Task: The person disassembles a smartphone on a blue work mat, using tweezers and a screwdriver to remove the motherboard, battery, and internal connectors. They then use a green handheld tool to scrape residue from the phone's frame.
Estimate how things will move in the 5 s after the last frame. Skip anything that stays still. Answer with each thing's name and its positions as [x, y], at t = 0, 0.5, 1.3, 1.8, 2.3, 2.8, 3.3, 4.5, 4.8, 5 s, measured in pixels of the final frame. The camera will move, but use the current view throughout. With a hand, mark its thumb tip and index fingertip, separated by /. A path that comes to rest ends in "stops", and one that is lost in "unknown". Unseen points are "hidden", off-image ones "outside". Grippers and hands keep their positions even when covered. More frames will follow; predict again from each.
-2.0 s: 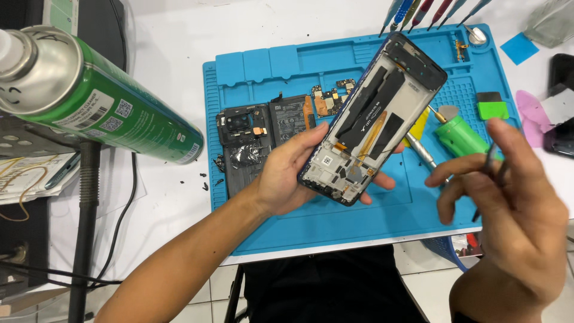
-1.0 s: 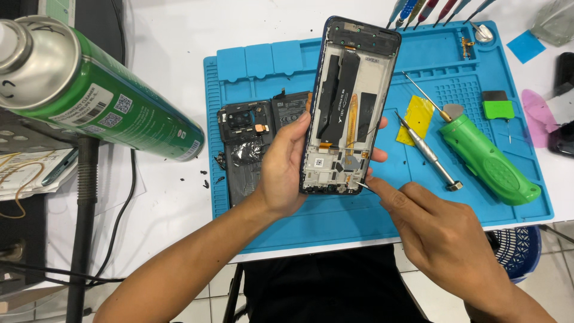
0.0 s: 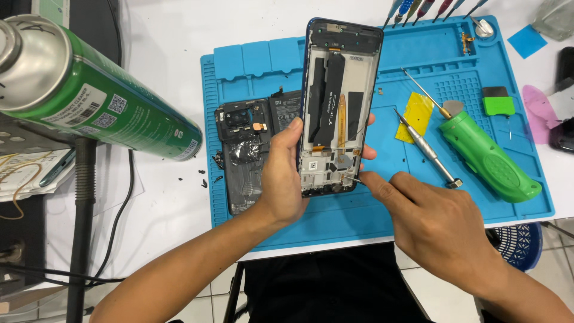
blue-edged smartphone frame: [340, 108] [344, 108] [341, 104] [344, 103] [350, 106] [346, 105] [338, 102] [357, 189] [342, 203] [341, 193]
black metal tweezers: [361, 182] [359, 182] [360, 182] [371, 189] [374, 190] [377, 190] [392, 199] [464, 149] [424, 156] [414, 156]
small metallic phone component: [347, 180] [349, 180] [349, 182] [350, 183] [350, 187] [354, 188] [352, 181] [411, 132] [366, 145] [352, 129]
left hand: [300, 123]/[359, 113] [303, 127]/[361, 115] [300, 121]/[357, 105] [300, 121]/[360, 104] [305, 124]/[367, 110] [301, 121]/[363, 105] [296, 116]/[360, 98] [324, 102]/[381, 124] [359, 142]/[393, 192] [344, 123]/[395, 142]
right hand: [411, 198]/[366, 180] [417, 203]/[368, 182] [412, 191]/[365, 179] [395, 211]/[369, 178] [386, 206]/[373, 189] [386, 203]/[373, 187] [397, 214]/[382, 194] [431, 153]/[416, 133] [392, 162]/[377, 135] [420, 176]/[402, 131]

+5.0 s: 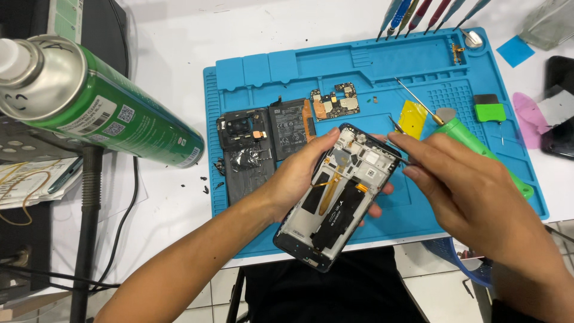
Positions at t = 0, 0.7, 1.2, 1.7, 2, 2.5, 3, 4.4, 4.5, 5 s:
blue-edged smartphone frame: [338, 197] [340, 200] [342, 213] [341, 213] [340, 211] [340, 211] [340, 211] [292, 144] [294, 145] [303, 151]
black metal tweezers: [406, 161] [387, 156] [382, 157] [388, 156] [392, 158] [389, 157] [390, 155] [380, 111] stops
small metallic phone component: [347, 136] [355, 143] [359, 152] [358, 149] [368, 150] [367, 151] [369, 145] [365, 111] stops
left hand: [339, 131]/[389, 149] [347, 143]/[389, 167] [351, 150]/[387, 195] [346, 146]/[398, 180] [344, 145]/[397, 177] [345, 146]/[394, 181] [346, 145]/[396, 179] [255, 93]/[317, 93] [257, 93]/[317, 93] [274, 98]/[332, 106]
right hand: [413, 180]/[394, 138] [431, 179]/[398, 157] [431, 178]/[392, 161] [435, 178]/[397, 160] [428, 177]/[399, 157] [433, 171]/[398, 156] [421, 175]/[397, 156] [412, 128]/[390, 108] [417, 127]/[391, 108] [422, 132]/[381, 115]

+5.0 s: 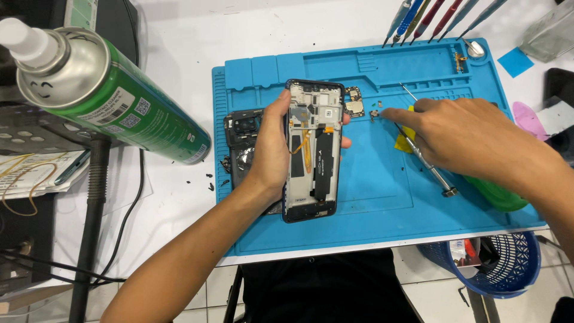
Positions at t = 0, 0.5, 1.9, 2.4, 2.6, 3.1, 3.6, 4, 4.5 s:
blue-edged smartphone frame: [313, 150] [332, 167] [338, 141] [341, 133] [339, 137] [338, 134] [344, 134] [336, 132] [325, 135]
black metal tweezers: [384, 115] [449, 187] [378, 210] [380, 210] [380, 207] [376, 207] [399, 194] [428, 167] [381, 130]
long thin black strip: hidden hidden hidden hidden hidden [353, 171] [366, 158] [410, 119] [369, 115]
left hand: [287, 97]/[342, 107] [312, 116]/[369, 128] [320, 129]/[320, 71] [338, 152]/[315, 73] [344, 162]/[308, 80] [339, 157]/[304, 79] [344, 159]/[310, 81] [326, 150]/[295, 74] [314, 141]/[294, 70]
right hand: [427, 136]/[387, 119] [411, 181]/[416, 179] [358, 210]/[353, 177] [362, 212]/[357, 180] [364, 211]/[361, 176] [363, 208]/[365, 176] [390, 195]/[395, 166] [420, 166]/[423, 138] [404, 174]/[384, 140]

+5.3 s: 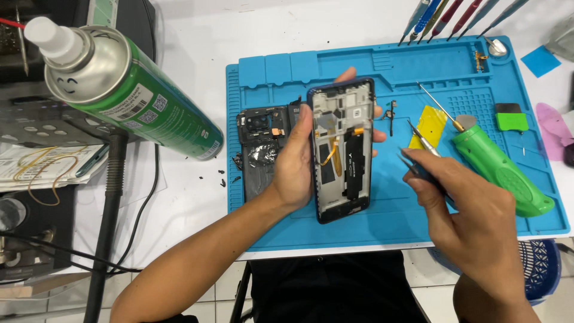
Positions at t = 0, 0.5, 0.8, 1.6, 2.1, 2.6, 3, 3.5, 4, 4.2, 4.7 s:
blue-edged smartphone frame: [342, 150] [350, 159] [345, 153] [346, 155] [351, 153] [347, 151] [344, 148] [343, 146] [347, 149] [346, 149] [342, 145]
black metal tweezers: [424, 174] [386, 187] [371, 182] [358, 204] [354, 199] [353, 201] [353, 201] [350, 202] [353, 204] [353, 203] [346, 205]
left hand: [307, 112]/[352, 79] [319, 115]/[368, 93] [314, 114]/[356, 88] [313, 118]/[359, 88] [318, 125]/[362, 90] [318, 127]/[356, 87] [315, 131]/[347, 82] [314, 135]/[345, 83] [316, 136]/[353, 86] [315, 136]/[353, 86] [312, 130]/[342, 84]
right hand: [415, 185]/[410, 158] [378, 195]/[373, 168] [373, 200]/[362, 169] [353, 216]/[343, 185] [351, 216]/[339, 190] [349, 218]/[341, 190] [352, 219]/[339, 190] [348, 219]/[339, 190] [352, 221]/[343, 192] [350, 221]/[342, 191] [342, 217]/[342, 190]

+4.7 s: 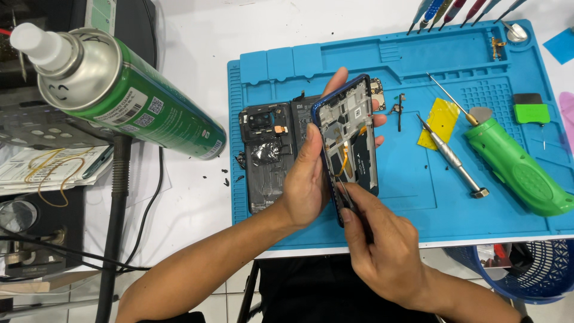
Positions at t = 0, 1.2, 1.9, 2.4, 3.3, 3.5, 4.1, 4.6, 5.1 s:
blue-edged smartphone frame: [345, 145] [342, 154] [335, 156] [336, 162] [338, 164] [330, 159] [324, 154] [329, 156] [349, 169]
black metal tweezers: [352, 206] [368, 217] [365, 216] [414, 227] [395, 224] [440, 196] [418, 106] [477, 126] [396, 208]
short black clip: hidden hidden hidden hidden hidden [381, 174] [394, 143] [404, 120] [404, 120]
left hand: [312, 131]/[345, 80] [323, 148]/[330, 92] [315, 145]/[325, 93] [321, 150]/[327, 94] [330, 182]/[340, 104] [312, 165]/[322, 96] [297, 125]/[318, 81] [299, 115]/[337, 81] [322, 122]/[374, 97]
right hand: [347, 219]/[347, 191] [363, 227]/[358, 198] [358, 224]/[352, 198] [367, 216]/[376, 198] [362, 205]/[361, 206] [395, 181]/[400, 181] [417, 124]/[437, 128] [446, 132]/[453, 135] [361, 203]/[357, 187]

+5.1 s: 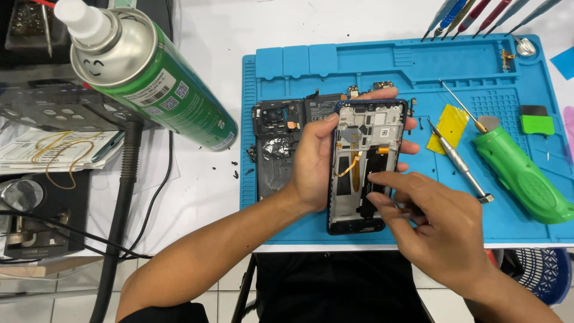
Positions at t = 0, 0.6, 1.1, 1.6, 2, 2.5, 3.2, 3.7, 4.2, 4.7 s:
blue-edged smartphone frame: [366, 166] [366, 165] [366, 166] [349, 154] [346, 148] [348, 150] [356, 161] [361, 170] stops
black metal tweezers: [411, 206] [394, 199] [390, 211] [392, 201] [368, 187] [366, 187] [372, 188] [371, 190] [373, 193] [372, 201]
left hand: [343, 118]/[396, 97] [342, 126]/[392, 93] [345, 128]/[393, 95] [321, 113]/[355, 75] [318, 116]/[341, 72] [324, 119]/[343, 74] [335, 122]/[359, 79] [343, 125]/[370, 85] [347, 125]/[374, 88] [346, 126]/[375, 88]
right hand: [375, 200]/[374, 184] [361, 196]/[361, 173] [361, 189]/[356, 183] [383, 209]/[376, 177] [374, 207]/[366, 176] [373, 205]/[365, 177] [387, 198]/[365, 180] [391, 196]/[374, 186] [393, 196]/[384, 193] [396, 201]/[382, 201]

